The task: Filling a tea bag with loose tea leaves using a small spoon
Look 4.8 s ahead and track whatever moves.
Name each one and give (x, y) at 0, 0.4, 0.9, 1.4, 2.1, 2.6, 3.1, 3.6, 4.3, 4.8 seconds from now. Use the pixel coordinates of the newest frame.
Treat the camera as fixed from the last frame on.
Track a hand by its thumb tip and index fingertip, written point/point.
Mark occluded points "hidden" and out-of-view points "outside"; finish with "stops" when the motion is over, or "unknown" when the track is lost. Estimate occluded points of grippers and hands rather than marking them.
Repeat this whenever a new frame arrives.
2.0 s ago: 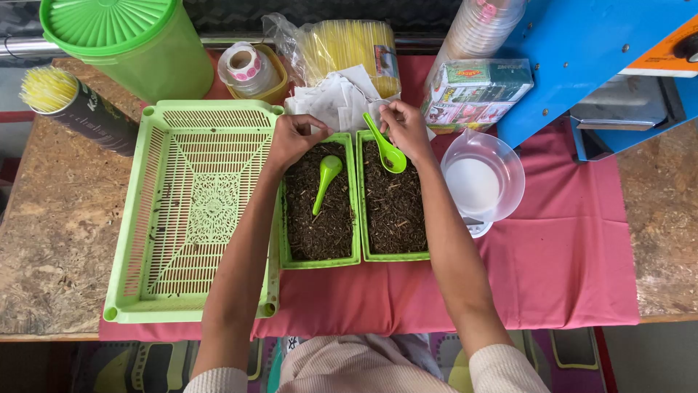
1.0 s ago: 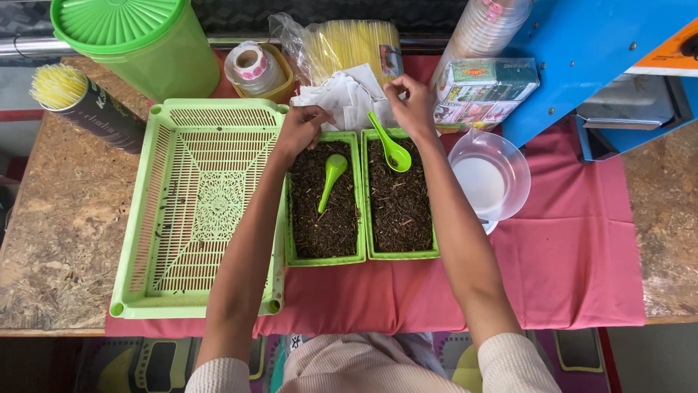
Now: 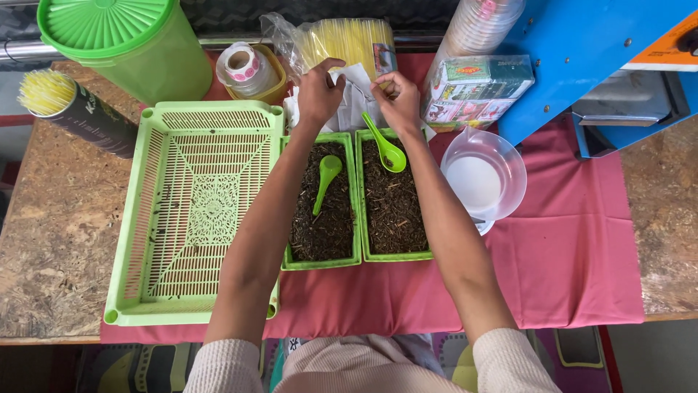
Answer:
white drawstring tea bag: (356, 80) (357, 83) (360, 82) (363, 80) (361, 83) (354, 86) (361, 109) (364, 121) (354, 114) (359, 114)
left hand: (342, 77)/(344, 64) (348, 77)/(349, 67) (353, 74)/(355, 69) (355, 70)/(356, 65) (347, 76)/(347, 70) (336, 81)/(333, 65) (357, 108)/(354, 102) (360, 117)/(356, 106) (352, 120)/(348, 113) (349, 120)/(345, 114)
right hand: (371, 86)/(373, 84) (369, 88)/(370, 86) (371, 88)/(372, 87) (376, 93)/(376, 86) (378, 85)/(381, 76) (376, 87)/(377, 87) (370, 101)/(373, 103) (370, 106)/(365, 113) (360, 118)/(357, 111) (372, 105)/(366, 101)

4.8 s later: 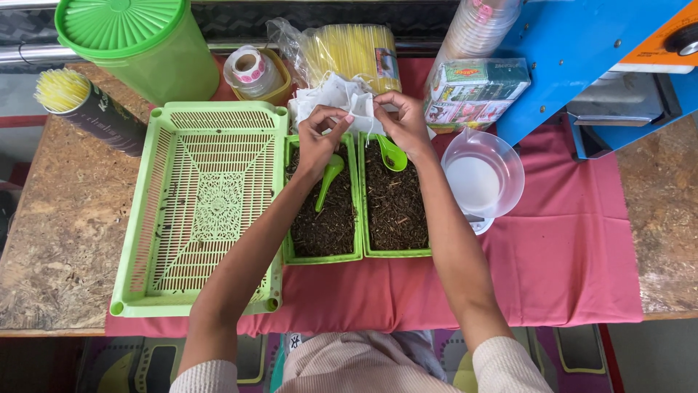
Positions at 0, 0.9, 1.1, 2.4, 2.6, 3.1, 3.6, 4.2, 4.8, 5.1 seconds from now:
left hand: (352, 119)/(348, 113) (359, 121)/(353, 104) (349, 117)/(352, 110) (344, 119)/(345, 111) (337, 113)/(339, 104) (334, 104)/(334, 94) (335, 94)/(335, 84) (337, 94)/(336, 89) (339, 104)/(343, 90) (358, 120)/(353, 114)
right hand: (374, 105)/(369, 101) (360, 118)/(357, 117) (361, 117)/(359, 113) (383, 103)/(383, 90) (380, 106)/(380, 94) (378, 102)/(378, 90) (383, 93)/(382, 82) (375, 98)/(376, 87) (359, 116)/(359, 112) (365, 109)/(370, 105)

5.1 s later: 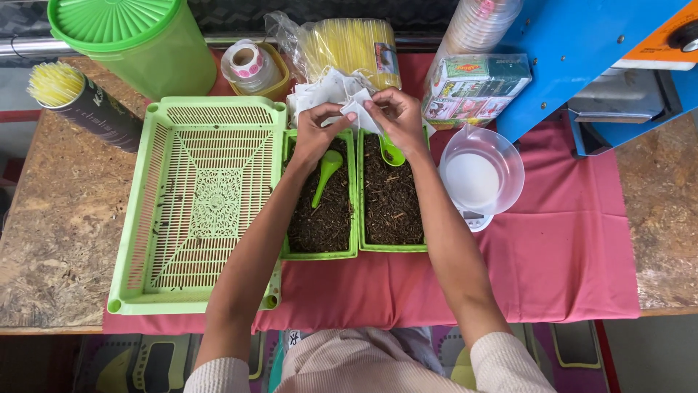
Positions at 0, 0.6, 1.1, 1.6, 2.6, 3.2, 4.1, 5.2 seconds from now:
white drawstring tea bag: (359, 111) (346, 102) (349, 110) (347, 122) (344, 118) (347, 119) (350, 126) (359, 127)
green plastic spoon: (388, 146) (388, 146) (388, 146) (388, 146) (386, 141) (383, 137) (410, 120) (394, 127)
left hand: (357, 116)/(353, 109) (335, 96)/(333, 88) (338, 108)/(337, 101) (338, 124)/(336, 114) (333, 113)/(335, 109) (337, 119)/(338, 116) (340, 122)/(342, 118) (349, 127)/(351, 120)
right hand: (365, 105)/(370, 101) (350, 137)/(360, 90) (365, 108)/(360, 94) (359, 116)/(359, 112) (364, 125)/(372, 122) (362, 117)/(369, 117) (414, 95)/(414, 90) (398, 116)/(395, 125)

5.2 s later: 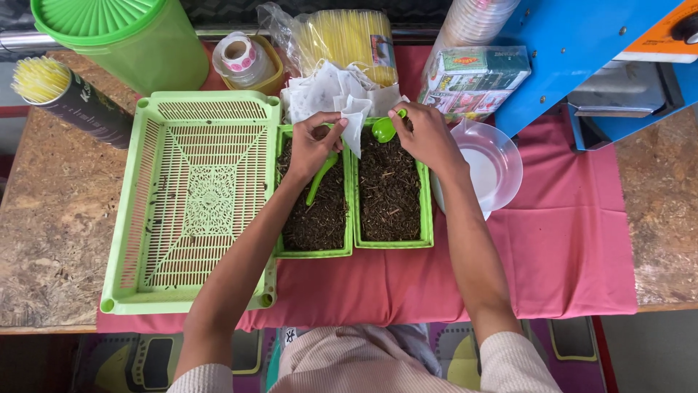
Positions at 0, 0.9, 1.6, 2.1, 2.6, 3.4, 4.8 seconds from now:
green plastic spoon: (389, 124) (389, 129) (421, 120) (407, 128) (397, 124) (399, 130) (412, 129)
right hand: (393, 113)/(390, 122) (396, 113)/(391, 126) (428, 104)/(426, 119) (415, 114)/(413, 126) (408, 119)/(399, 119) (413, 131)/(401, 130) (425, 117)/(420, 119)

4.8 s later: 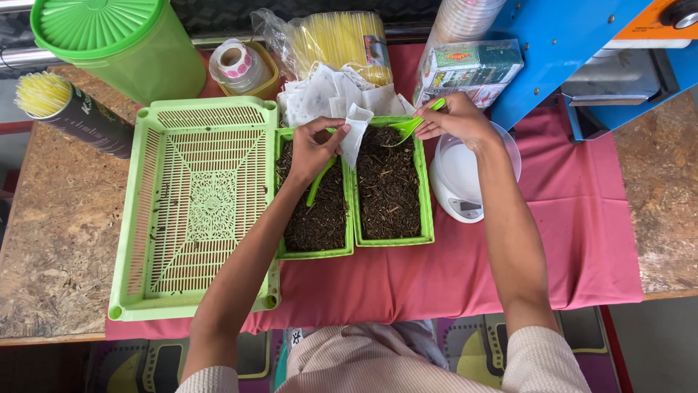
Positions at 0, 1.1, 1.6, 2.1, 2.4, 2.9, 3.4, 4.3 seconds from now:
white drawstring tea bag: (354, 132) (357, 138) (353, 132) (350, 117) (345, 114) (353, 118) (360, 142) (365, 146)
green plastic spoon: (407, 127) (410, 121) (413, 121) (402, 119) (404, 117) (410, 103) (404, 106) (389, 111)
left hand: (345, 129)/(346, 122) (349, 132)/(349, 122) (348, 122)/(341, 122) (344, 118)/(340, 104) (339, 118)/(337, 113) (346, 123)/(349, 116) (364, 133)/(364, 128) (361, 134)/(365, 129)
right hand: (420, 114)/(415, 116) (426, 105)/(423, 109) (430, 103)/(426, 109) (419, 101)/(415, 108) (421, 99)/(415, 105) (430, 84)/(421, 92) (415, 89)/(411, 94) (391, 105)/(386, 111)

